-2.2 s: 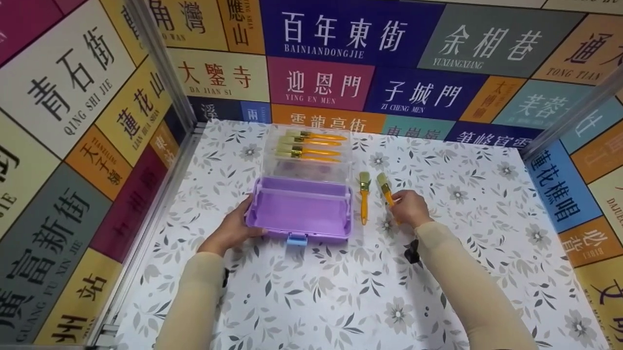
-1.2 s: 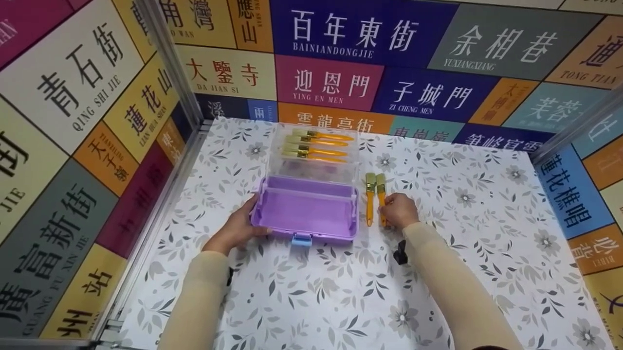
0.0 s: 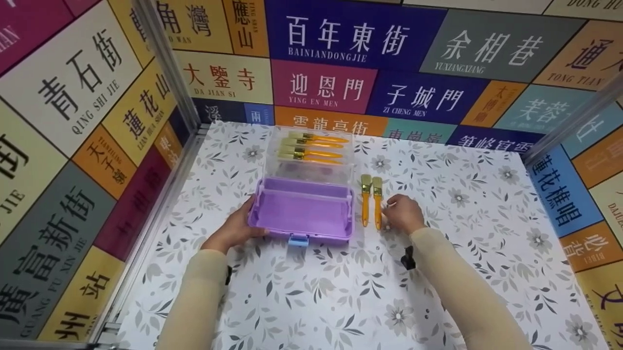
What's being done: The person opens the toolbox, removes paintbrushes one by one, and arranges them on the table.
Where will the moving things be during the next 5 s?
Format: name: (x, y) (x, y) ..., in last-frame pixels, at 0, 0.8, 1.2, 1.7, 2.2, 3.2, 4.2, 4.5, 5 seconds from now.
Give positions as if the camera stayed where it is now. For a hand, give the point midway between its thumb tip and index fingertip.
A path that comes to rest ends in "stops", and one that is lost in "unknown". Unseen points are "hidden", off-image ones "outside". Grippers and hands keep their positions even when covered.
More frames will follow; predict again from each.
right hand: (392, 204) (411, 213) (415, 216) (406, 215) (383, 197) (330, 155) (321, 158) stops

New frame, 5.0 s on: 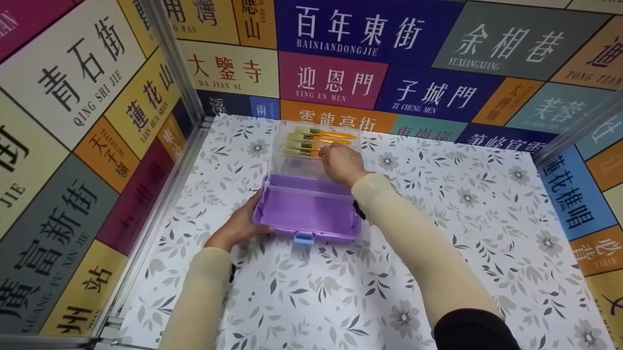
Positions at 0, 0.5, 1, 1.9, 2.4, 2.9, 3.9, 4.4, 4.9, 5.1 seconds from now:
orange-handled paintbrush: (314, 155) (316, 153) (319, 148) (375, 180) (410, 210) (422, 212) (411, 204) (403, 201) (397, 202) (397, 202)
right hand: (327, 154) (328, 153) (336, 148) (390, 183) (424, 216) (435, 219) (419, 206) (412, 204) (405, 206) (405, 206)

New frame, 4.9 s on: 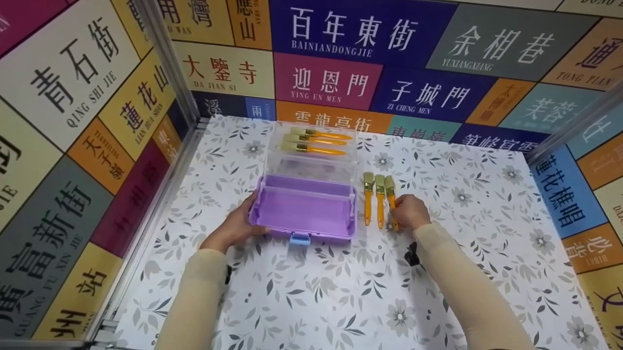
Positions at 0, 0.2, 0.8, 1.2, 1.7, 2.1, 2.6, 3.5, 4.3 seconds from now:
right hand: (400, 206) (400, 206) (400, 206) (402, 205) (412, 207) (417, 218) (420, 226) (408, 219) (389, 203)

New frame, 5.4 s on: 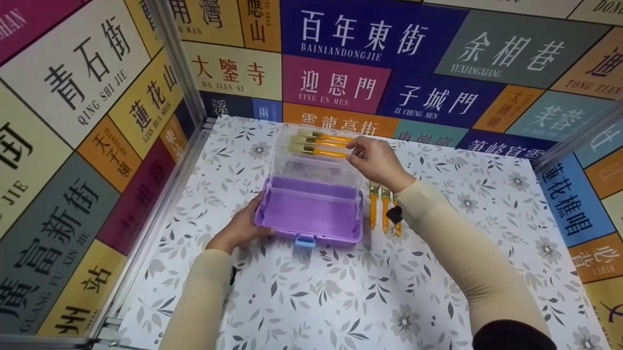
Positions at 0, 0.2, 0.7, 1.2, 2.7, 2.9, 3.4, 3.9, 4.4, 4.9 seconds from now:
orange-handled paintbrush: (318, 152) (318, 152) (318, 152) (318, 151) (324, 144) (328, 142) (347, 149) (375, 181) (391, 206) (421, 220)
right hand: (353, 149) (344, 146) (334, 145) (332, 148) (337, 144) (342, 142) (364, 153) (388, 182) (407, 211) (435, 226)

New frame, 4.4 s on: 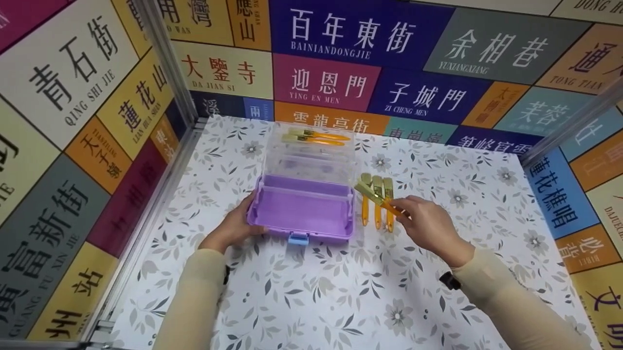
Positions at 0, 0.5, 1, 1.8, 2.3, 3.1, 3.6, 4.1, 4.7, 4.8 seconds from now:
orange-handled paintbrush: (383, 202) (413, 215) (423, 218) (420, 209) (417, 206) (407, 203) stops
right hand: (398, 206) (425, 221) (435, 228) (429, 214) (423, 207) (414, 205) stops

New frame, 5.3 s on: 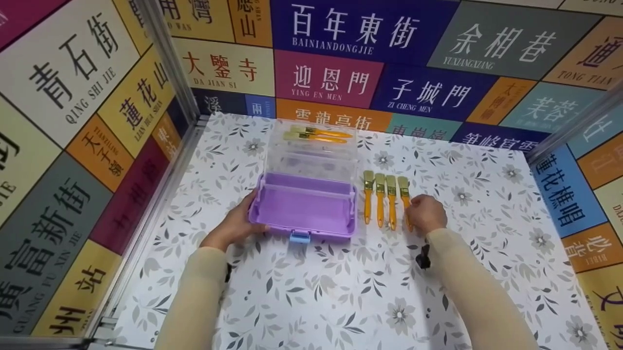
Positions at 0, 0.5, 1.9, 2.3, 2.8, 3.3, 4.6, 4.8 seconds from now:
right hand: (417, 202) (423, 203) (409, 202) (399, 186) (378, 160) (364, 147) (329, 136) (329, 137)

